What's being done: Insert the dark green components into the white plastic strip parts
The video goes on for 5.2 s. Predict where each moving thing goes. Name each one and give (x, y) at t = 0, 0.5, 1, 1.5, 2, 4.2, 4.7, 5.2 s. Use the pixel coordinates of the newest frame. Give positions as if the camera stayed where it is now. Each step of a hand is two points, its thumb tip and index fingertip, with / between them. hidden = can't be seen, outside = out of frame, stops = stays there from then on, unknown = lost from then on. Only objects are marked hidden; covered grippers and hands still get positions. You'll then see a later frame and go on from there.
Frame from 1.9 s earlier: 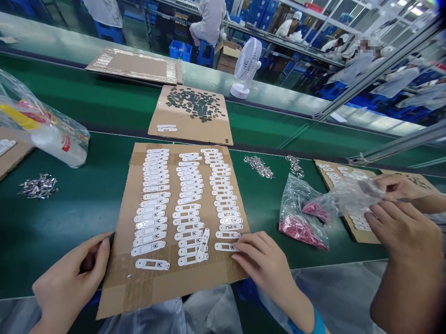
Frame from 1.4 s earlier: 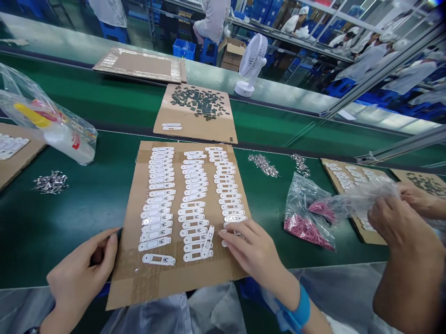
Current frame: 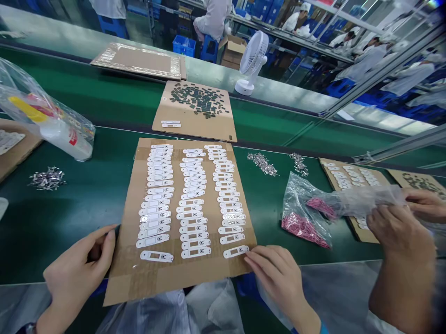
left hand: (113, 232)/(112, 226) (114, 231)/(115, 226) (111, 233)/(115, 228) (109, 233)/(114, 228) (106, 234)/(97, 221) (157, 164)/(156, 153) unknown
right hand: (254, 256)/(249, 254) (246, 249)/(240, 248) (171, 261)/(168, 258) (204, 253)/(195, 248) (231, 256)/(242, 222) (144, 168)/(148, 152) (158, 148)/(164, 136) (250, 195)/(251, 183)

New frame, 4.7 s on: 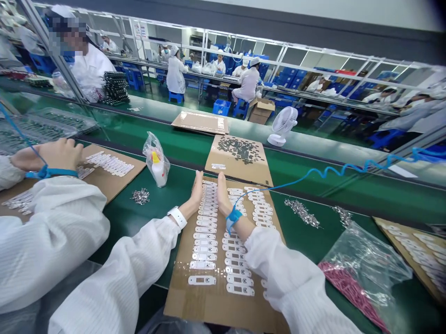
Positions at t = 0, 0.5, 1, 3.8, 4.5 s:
right hand: (216, 187)/(220, 178) (294, 242)/(293, 230) (306, 266)/(298, 253) (235, 163)/(236, 166) (318, 273)/(309, 268)

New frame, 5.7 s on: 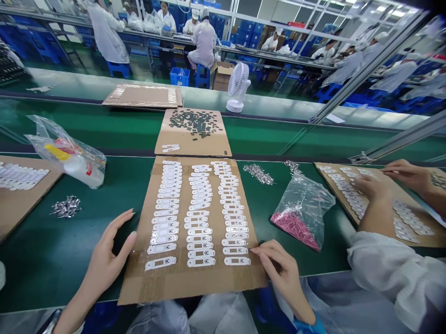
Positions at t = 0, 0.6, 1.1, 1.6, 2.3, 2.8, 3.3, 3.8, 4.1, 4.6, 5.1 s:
small dark green component: hidden hidden hidden hidden (195, 140) (169, 184) (149, 289) outside outside (154, 261) (154, 261)
left hand: (134, 233)/(133, 215) (137, 233)/(135, 216) (135, 234)/(135, 217) (145, 254)/(140, 225) unknown
right hand: (261, 252)/(252, 253) (262, 250)/(253, 252) (220, 234)/(215, 211) (206, 198)/(199, 188) (193, 138)/(195, 139) (166, 184)/(171, 184) (142, 310)/(158, 276) outside outside/(148, 333) (158, 256)/(157, 263) (157, 255)/(157, 264)

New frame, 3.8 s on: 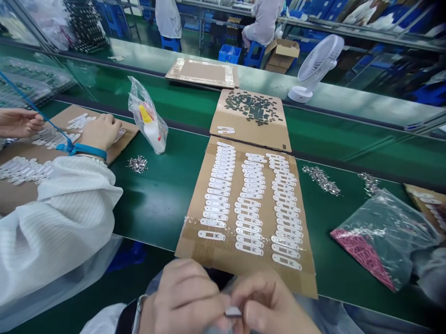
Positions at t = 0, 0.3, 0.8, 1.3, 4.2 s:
small dark green component: (233, 313) (219, 300) (208, 233) (208, 233) hidden
left hand: (229, 318)/(230, 299) (216, 300)/(222, 288) (199, 234)/(204, 229) (197, 234)/(205, 230) (214, 234)/(222, 231)
right hand: (245, 312)/(230, 309) (224, 306)/(219, 295) (213, 229)/(210, 235) (212, 228)/(211, 236) (257, 179)/(250, 177)

